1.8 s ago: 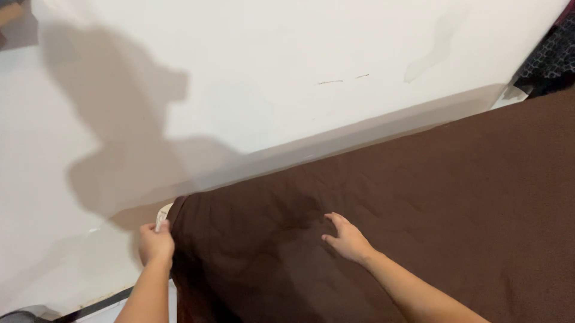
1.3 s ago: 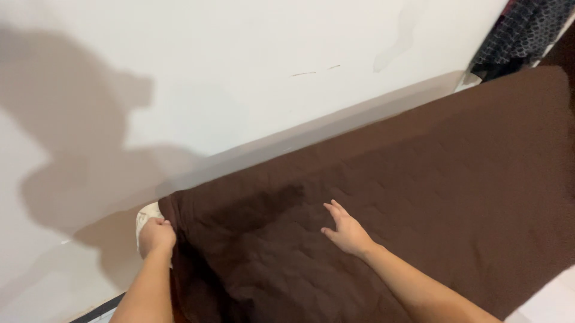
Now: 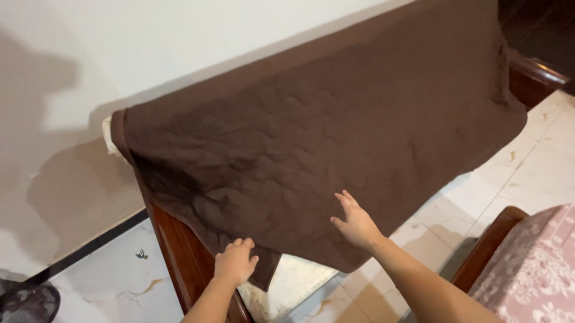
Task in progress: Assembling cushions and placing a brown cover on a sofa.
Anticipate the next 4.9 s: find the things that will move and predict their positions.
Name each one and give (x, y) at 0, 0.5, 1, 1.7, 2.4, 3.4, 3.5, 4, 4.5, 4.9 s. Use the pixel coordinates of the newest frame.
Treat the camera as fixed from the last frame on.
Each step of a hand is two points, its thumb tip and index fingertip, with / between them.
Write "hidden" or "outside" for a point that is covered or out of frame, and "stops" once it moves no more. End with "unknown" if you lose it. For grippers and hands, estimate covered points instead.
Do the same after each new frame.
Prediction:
brown quilted sofa cover: (337, 130) (337, 130) (337, 130) (356, 140) (355, 148) (342, 138) stops
left hand: (257, 258)/(252, 246) (354, 311)/(355, 286) (367, 294)/(364, 274) (360, 311)/(355, 317) (335, 319)/(334, 317) (265, 291)/(255, 250) (257, 287)/(246, 245) (192, 252)/(180, 215) (136, 205)/(127, 180) (116, 188)/(110, 167)
right hand: (334, 220)/(339, 194) (414, 284)/(417, 256) (428, 288)/(426, 262) outside/(361, 322) (357, 322)/(354, 310) (337, 290)/(340, 251) (332, 286)/(334, 248) (266, 237)/(270, 205) (192, 194)/(201, 165) (169, 169)/(181, 143)

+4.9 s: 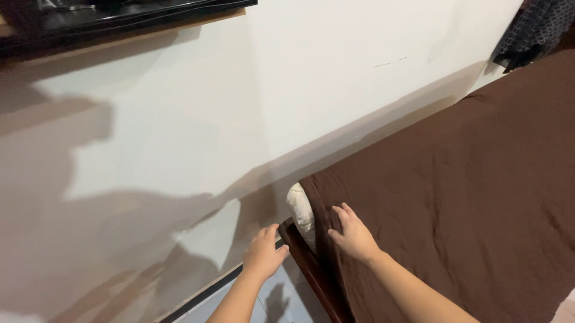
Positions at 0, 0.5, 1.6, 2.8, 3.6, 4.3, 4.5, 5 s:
brown quilted sofa cover: (458, 206) (455, 203) (467, 245) (358, 177) stops
left hand: (286, 247)/(275, 224) (285, 196)/(273, 200) (239, 250)/(238, 241) outside/(410, 308) outside outside outside outside
right hand: (330, 232)/(336, 206) (289, 217)/(299, 207) (284, 291)/(281, 285) outside outside outside outside outside

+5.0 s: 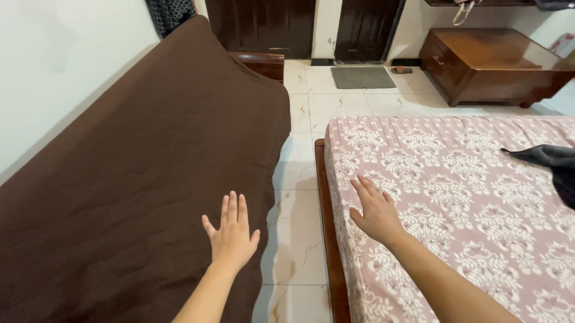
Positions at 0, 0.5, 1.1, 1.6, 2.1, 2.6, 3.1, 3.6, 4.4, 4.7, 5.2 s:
left hand: (257, 232)/(240, 197) (220, 165)/(206, 135) (229, 96)/(216, 72) (246, 50)/(234, 28) (239, 27)/(227, 9) (233, 18)/(221, 3) (217, 7)/outside outside outside outside outside
right hand: (352, 210)/(354, 180) (320, 148)/(326, 124) (322, 82)/(328, 60) (323, 36)/(326, 17) (297, 12)/outside outside outside outside outside outside outside

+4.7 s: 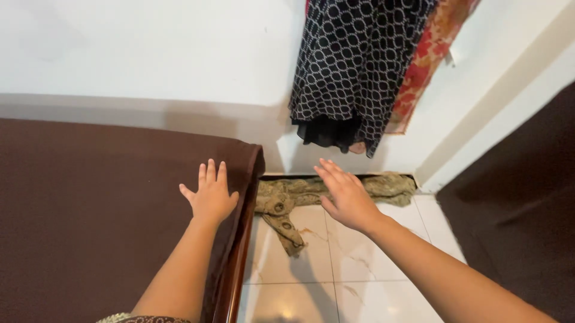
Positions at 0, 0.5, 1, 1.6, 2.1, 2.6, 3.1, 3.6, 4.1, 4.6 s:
brown quilted sofa cover: (72, 233) (72, 233) (72, 233) (23, 222) (44, 216) (57, 227) (42, 228) (29, 226) (34, 214) (30, 205)
left hand: (234, 195)/(220, 162) (243, 181)/(223, 154) (233, 170)/(222, 156) (201, 138)/(197, 140) (184, 221)/(167, 218) (194, 202)/(181, 203) (212, 209)/(200, 202) (184, 216)/(182, 214) (200, 221)/(186, 231) (172, 264)/(165, 267)
right hand: (322, 197)/(316, 166) (285, 145)/(273, 121) (251, 127)/(237, 106) (208, 137)/(186, 130) (211, 141)/(201, 146) (209, 126)/(199, 128) (211, 183)/(194, 177) (189, 195)/(164, 206) (198, 208)/(178, 213) (199, 210)/(190, 207)

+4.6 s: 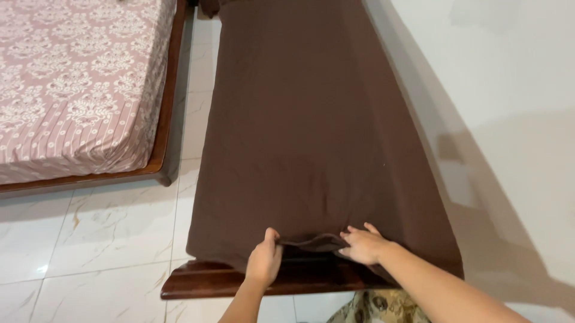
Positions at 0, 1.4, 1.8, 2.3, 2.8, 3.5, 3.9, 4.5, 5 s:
brown quilted sofa cover: (305, 108) (303, 108) (295, 95) (295, 95) (295, 95) (266, 129) (267, 126) (266, 129) (275, 130)
left hand: (278, 247)/(275, 239) (241, 280)/(233, 248) (199, 271)/(191, 238) (138, 270)/(135, 242) (150, 258)/(146, 250) (160, 251)/(172, 261) (155, 229)/(166, 233) (145, 277)/(137, 286) (176, 249)/(180, 244)
right hand: (342, 252)/(342, 236) (326, 258)/(327, 241) (263, 235)/(263, 211) (208, 229)/(212, 213) (194, 243)/(198, 238) (188, 240)/(191, 247) (184, 252)/(201, 256) (206, 247)/(223, 254) (215, 254)/(228, 255)

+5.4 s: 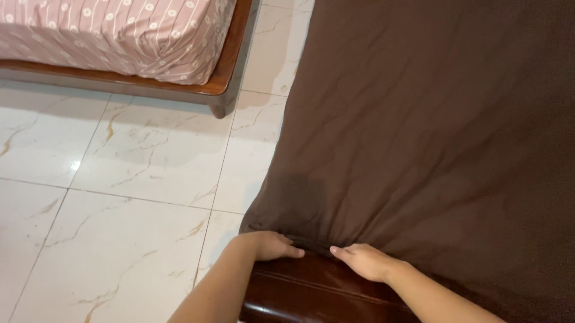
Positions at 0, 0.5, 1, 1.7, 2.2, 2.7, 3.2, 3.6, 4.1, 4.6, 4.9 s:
brown quilted sofa cover: (436, 94) (443, 101) (450, 103) (462, 6) stops
left hand: (301, 254)/(291, 248) (319, 277)/(290, 254) (357, 282)/(320, 278) (344, 266)/(318, 222) (260, 189)/(219, 114) (49, 50)/outside outside outside outside outside (404, 8)/(452, 6)
right hand: (332, 249)/(337, 256) (326, 263)/(335, 267) (364, 269)/(363, 278) (387, 262)/(391, 235) (439, 165)/(461, 106) (367, 10)/outside outside outside outside (455, 87)/(517, 112) (421, 124)/(464, 151)

